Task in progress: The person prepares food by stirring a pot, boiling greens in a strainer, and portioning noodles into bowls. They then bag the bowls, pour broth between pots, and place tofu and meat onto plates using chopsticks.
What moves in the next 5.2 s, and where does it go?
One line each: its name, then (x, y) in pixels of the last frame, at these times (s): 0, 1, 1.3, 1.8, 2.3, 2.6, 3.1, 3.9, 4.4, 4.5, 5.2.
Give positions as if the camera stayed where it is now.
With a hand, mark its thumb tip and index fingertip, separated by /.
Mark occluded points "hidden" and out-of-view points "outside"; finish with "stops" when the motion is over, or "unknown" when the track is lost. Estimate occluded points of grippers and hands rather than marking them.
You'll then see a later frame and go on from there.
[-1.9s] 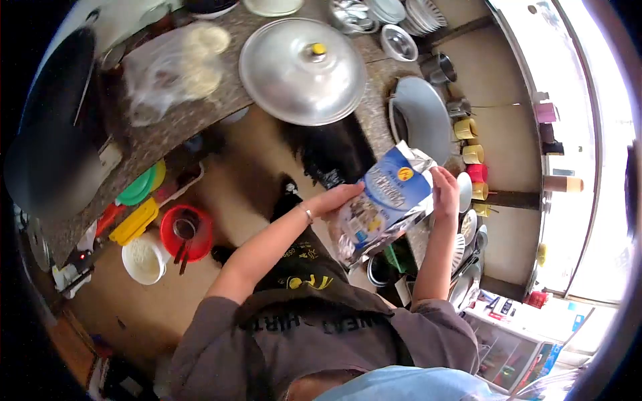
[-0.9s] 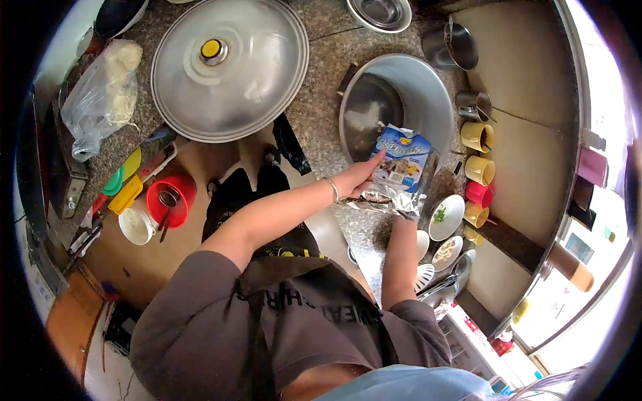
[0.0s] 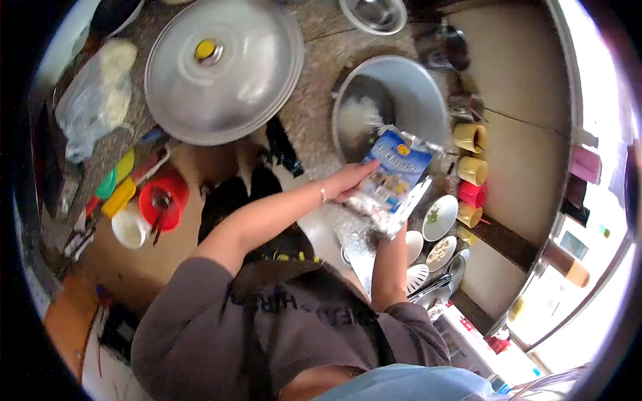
blue and silver foil seasoning bag: (393, 178) (277, 272) (150, 263) (126, 193) hidden hidden hidden hidden hidden hidden hidden
flat steel stockpot lid: hidden hidden hidden hidden (42, 227) (42, 227) (42, 231) (49, 283) stops
left hand: (380, 161)/(381, 179) (256, 268)/(243, 239) (163, 280)/(145, 265) (210, 315)/(210, 317) (183, 328)/(188, 329) (132, 334)/(134, 333) (117, 325)/(120, 325) (85, 317)/(86, 315) (46, 286)/(47, 283) (41, 266)/(42, 263) (39, 238)/(42, 237)
right hand: (408, 183)/(395, 172) (330, 301)/(330, 298) (149, 256)/(148, 253) (134, 193)/(135, 193) (149, 211)/(150, 208) (72, 280)/(72, 278) (40, 238)/(37, 231) (49, 289)/(47, 284) (37, 258)/(38, 254) (38, 239)/(40, 234) (54, 226)/(56, 227)

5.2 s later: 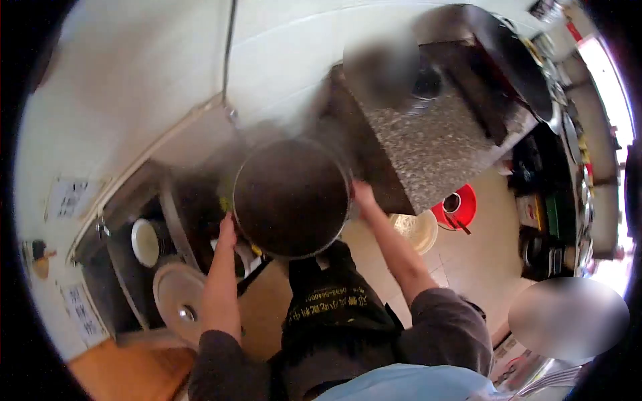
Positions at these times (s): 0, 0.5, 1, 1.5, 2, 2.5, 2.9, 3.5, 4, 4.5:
large steel stockpot: (292, 198) (352, 281) (471, 330) (556, 271) (577, 194) (580, 165) (583, 162) (587, 155) (588, 147) (588, 146)
left hand: (230, 210)/(239, 213) (309, 253)/(313, 260) (496, 302)/(490, 312) (577, 232)/(573, 240) (592, 171)/(588, 176) (599, 148)/(591, 151) (600, 148)/(595, 151) (602, 135)/(597, 138) (601, 123)/(595, 125) (600, 121)/(595, 124)
right hand: (351, 185)/(350, 190) (414, 313)/(405, 317) (498, 363)/(494, 362) (573, 302)/(573, 301) (597, 214)/(596, 213) (595, 175)/(594, 174) (595, 167)/(594, 166) (592, 164)/(592, 163) stops

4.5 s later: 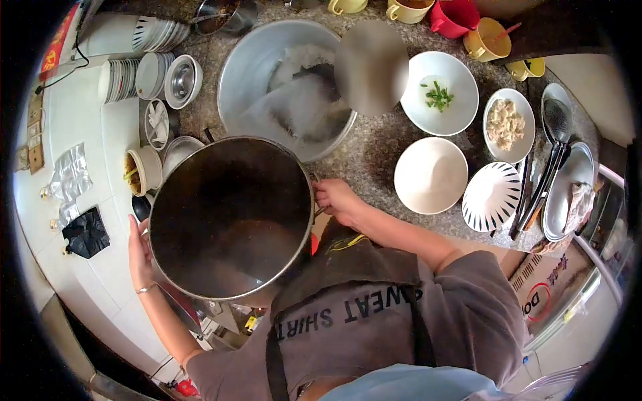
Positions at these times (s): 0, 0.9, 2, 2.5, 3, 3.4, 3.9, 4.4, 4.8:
large steel stockpot: (232, 220) (235, 210) (231, 187) (237, 178) (241, 169) (237, 173) (248, 203) (284, 317) (305, 357)
left hand: (131, 216)/(156, 218) (129, 183)/(147, 186) (140, 131)/(146, 121) (171, 67)/(177, 71) (194, 47)/(191, 51) (183, 59)/(181, 65) (140, 183)/(144, 176) (249, 376)/(241, 370) (306, 389)/(306, 386)
right hand: (316, 182)/(316, 188) (329, 179)/(324, 188) (340, 166)/(336, 173) (347, 164)/(342, 168) (348, 166)/(341, 170) (348, 167)/(347, 172) (349, 173)/(349, 178) (325, 289)/(325, 281) (298, 348)/(302, 347)

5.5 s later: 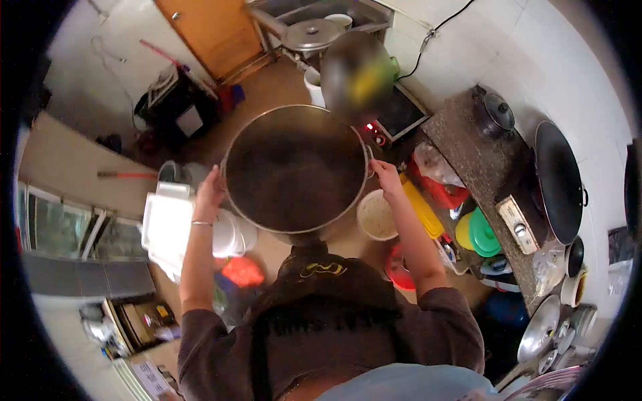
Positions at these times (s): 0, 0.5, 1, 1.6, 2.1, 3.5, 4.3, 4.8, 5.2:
large steel stockpot: (295, 169) (369, 79) (402, 77) (404, 75) (404, 75) hidden hidden hidden hidden
left hand: (216, 165)/(226, 168) (325, 49)/(326, 58) (373, 42)/(373, 52) (369, 45)/(368, 52) (362, 83)/(360, 86) outside unknown
right hand: (373, 161)/(368, 166) (419, 82)/(416, 88) (436, 86)/(435, 90) (427, 27)/(433, 25) (405, 69)/(409, 74) (230, 397)/(230, 395) outside outside outside

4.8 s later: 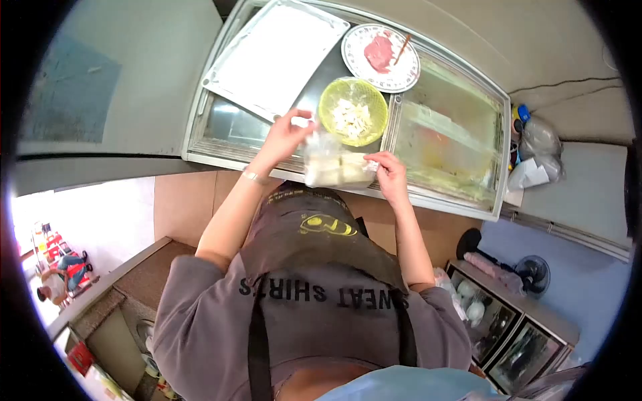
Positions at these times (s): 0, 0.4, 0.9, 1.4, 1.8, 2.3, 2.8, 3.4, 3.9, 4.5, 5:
clear plastic bag of wonton wrappers: (337, 165) (363, 154) (375, 103) (377, 112) (367, 118) (370, 128) (360, 137) (350, 147) (350, 147) (346, 126) (354, 106)
yellow plastic colander: (353, 111) (316, 82) (274, 60) stops
patterned plate of minced meat: (380, 58) (380, 58) (380, 58) (380, 58) (380, 58) (380, 58) (380, 58) (379, 61) (386, 75) stops
wooden filling stick: (401, 49) (401, 49) (401, 49) (401, 49) (401, 49) (401, 49) (401, 49) (407, 60) (399, 72) (405, 77) (411, 102)
small stack of square wonton wrappers: hidden hidden hidden hidden hidden (379, 116) (383, 122) (383, 122) (383, 122) (374, 111) (384, 103)
left hand: (317, 133)/(312, 126) (284, 85)/(282, 74) (360, 102)/(369, 71) (365, 103)/(372, 98) (344, 106)/(347, 105) (350, 102)/(348, 97) (340, 128)/(346, 124) (357, 65)/(344, 55) (385, 95)/(374, 70) (358, 128)/(370, 95) (369, 105)/(364, 103)
right hand: (378, 167)/(368, 159) (398, 132)/(388, 122) (403, 96)/(391, 86) (395, 111)/(397, 98) (385, 105)/(380, 98) (385, 129)/(385, 122) (401, 93)/(399, 85) (424, 53)/(423, 51) (424, 74)/(417, 70) (423, 79)/(418, 76) (425, 105)/(420, 104)

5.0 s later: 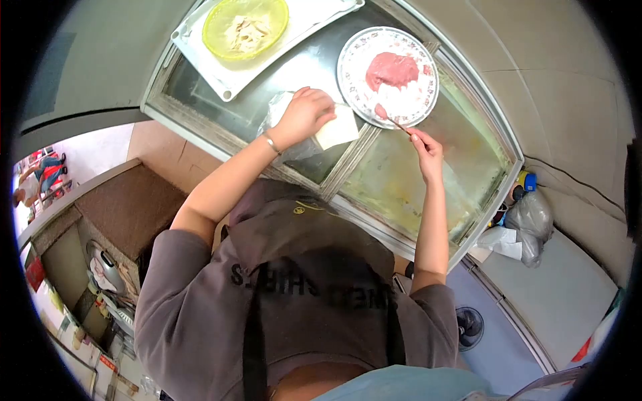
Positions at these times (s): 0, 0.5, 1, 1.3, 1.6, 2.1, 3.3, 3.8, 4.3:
wooden filling stick: (398, 124) (354, 142) (358, 146) (404, 88) (407, 91) (397, 108) (355, 138) (393, 98) (369, 131)
wonton: hidden (324, 132) (334, 129) (328, 105) (319, 106) (306, 115) hidden (254, 48) hidden
wonton: hidden hidden hidden hidden hidden hidden (335, 127) (259, 36) hidden
left hand: (333, 116)/(328, 110) (315, 124)/(318, 123) (333, 130)/(338, 120) (334, 111)/(328, 104) (327, 108)/(325, 111) (316, 112)/(317, 126) (335, 128)/(336, 120) (263, 22)/(268, 32) (258, 15)/outside
right hand: (412, 137)/(408, 133) (370, 152)/(367, 146) (377, 154)/(371, 149) (427, 103)/(422, 96) (427, 104)/(423, 98) (419, 120)/(414, 114) (376, 146)/(372, 140) (412, 108)/(407, 103) (386, 147)/(383, 140)

